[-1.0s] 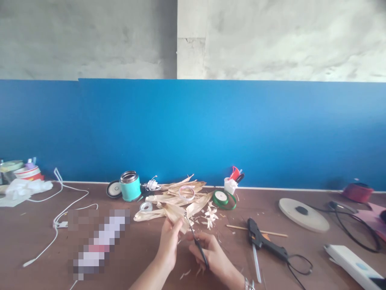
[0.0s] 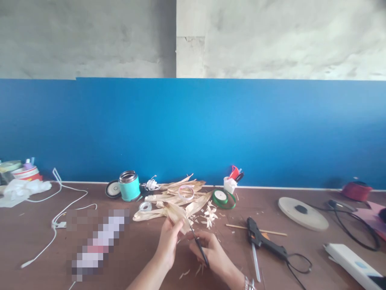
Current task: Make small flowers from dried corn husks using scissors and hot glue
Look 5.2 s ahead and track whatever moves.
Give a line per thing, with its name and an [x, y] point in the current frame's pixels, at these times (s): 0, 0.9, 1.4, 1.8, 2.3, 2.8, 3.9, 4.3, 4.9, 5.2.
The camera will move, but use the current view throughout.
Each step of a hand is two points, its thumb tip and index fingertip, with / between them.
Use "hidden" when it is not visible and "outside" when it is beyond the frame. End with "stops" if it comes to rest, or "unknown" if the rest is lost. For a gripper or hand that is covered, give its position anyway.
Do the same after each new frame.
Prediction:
dried corn husk piece: [177, 214] [178, 211] [180, 211] [182, 209] [183, 210] [183, 209] [178, 208] stops
left hand: [186, 218]/[183, 214] [184, 217]/[182, 215] [183, 218]/[182, 219] [183, 216]/[181, 219] [184, 218]/[182, 220] [183, 218]/[181, 219] [184, 218]/[182, 219] [184, 219]/[182, 220] stops

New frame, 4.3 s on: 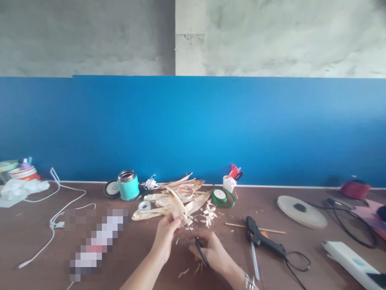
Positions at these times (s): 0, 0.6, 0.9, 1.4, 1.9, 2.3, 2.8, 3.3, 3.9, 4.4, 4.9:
dried corn husk piece: [179, 207] [179, 207] [179, 208] [176, 214] [173, 217] [174, 219] [176, 219] [177, 219] [181, 221] stops
left hand: [183, 219]/[181, 219] [184, 221]/[184, 221] [184, 221]/[182, 222] [175, 212]/[176, 209] [177, 211]/[174, 213] [177, 212]/[174, 214] [177, 212]/[175, 215] [178, 213]/[177, 217] [183, 217]/[180, 217] stops
right hand: [191, 250]/[185, 242] [191, 249]/[185, 245] [190, 247]/[187, 245] [191, 252]/[187, 250] [192, 254]/[186, 251] [192, 253]/[187, 249] [192, 252]/[187, 250] [192, 250]/[188, 248] [190, 248]/[192, 251] [190, 248]/[190, 247] [190, 247]/[191, 251]

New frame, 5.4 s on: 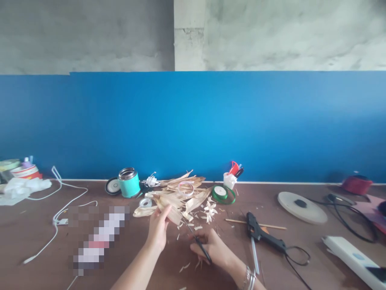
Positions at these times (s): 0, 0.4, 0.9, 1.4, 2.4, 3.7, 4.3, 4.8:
black-handled scissors: [198, 242] [199, 242] [198, 242] [198, 242] [197, 242] [203, 240] [215, 224] [204, 229]
dried corn husk piece: [169, 210] [171, 210] [172, 210] [173, 210] [174, 211] [160, 207] [164, 210] [168, 210]
left hand: [172, 205]/[169, 207] [176, 207]/[174, 208] [175, 208]/[175, 208] [175, 208]/[175, 208] [176, 209]/[175, 209] [165, 204]/[162, 208] [169, 205]/[166, 208] [172, 207]/[169, 208]
right hand: [193, 249]/[188, 241] [192, 249]/[188, 242] [193, 250]/[189, 246] [193, 251]/[189, 248] [195, 251]/[191, 251] [196, 244]/[200, 240] [205, 219]/[212, 221] [196, 231]/[200, 228]

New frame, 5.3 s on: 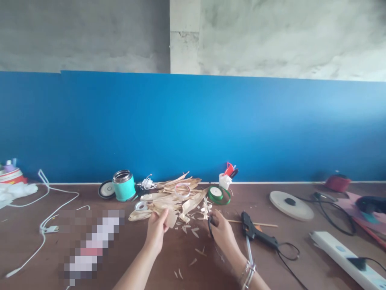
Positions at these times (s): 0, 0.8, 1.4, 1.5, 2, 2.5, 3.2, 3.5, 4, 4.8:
black-handled scissors: [205, 225] [211, 219] [209, 219] stops
left hand: [170, 208]/[165, 213] [166, 208]/[162, 210] [166, 222]/[175, 210] [173, 227]/[185, 222] [178, 229]/[187, 227] [178, 229]/[184, 232] [180, 231]/[185, 234] [175, 226]/[180, 229] [184, 236]/[195, 230] [167, 228]/[180, 225]

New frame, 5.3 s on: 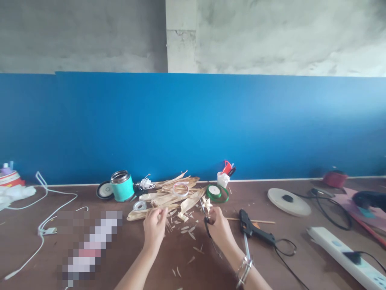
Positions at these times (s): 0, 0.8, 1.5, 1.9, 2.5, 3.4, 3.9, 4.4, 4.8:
black-handled scissors: [206, 219] [205, 221] [204, 225] [204, 223] [201, 225] [199, 221] stops
left hand: [166, 210]/[166, 214] [172, 222]/[181, 219] [178, 242]/[187, 235] [176, 240]/[183, 241] [176, 235]/[180, 241] [181, 235]/[185, 238] [183, 235]/[187, 239] [182, 235]/[186, 236] [179, 235]/[184, 240]
right hand: [210, 224]/[208, 217] [206, 226]/[212, 229] [207, 236]/[212, 234] [209, 235]/[208, 227] [208, 238]/[207, 229] [192, 235]/[189, 242] [192, 231]/[193, 242] [193, 235]/[190, 241] [193, 237]/[191, 242]

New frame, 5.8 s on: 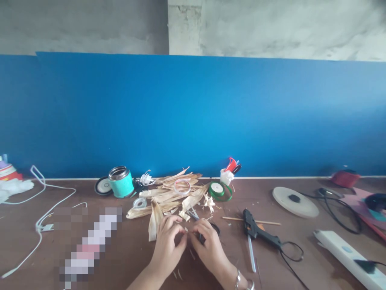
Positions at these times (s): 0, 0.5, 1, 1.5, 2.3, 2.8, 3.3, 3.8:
small cut husk petals: [186, 231] [177, 228] [187, 231] [177, 224] [184, 231] stops
left hand: [182, 234]/[184, 238] [175, 230]/[178, 233] [182, 233]/[185, 237] [174, 226]/[176, 231] [171, 229]/[179, 228] [178, 230]/[187, 226] [179, 232]/[185, 235] [181, 234]/[184, 240]
right hand: [193, 233]/[191, 240] [199, 229]/[197, 237] [194, 234]/[191, 240] [204, 227]/[201, 232] [195, 233]/[190, 234] [195, 232]/[193, 237] [194, 234]/[189, 236] [192, 233]/[193, 242]

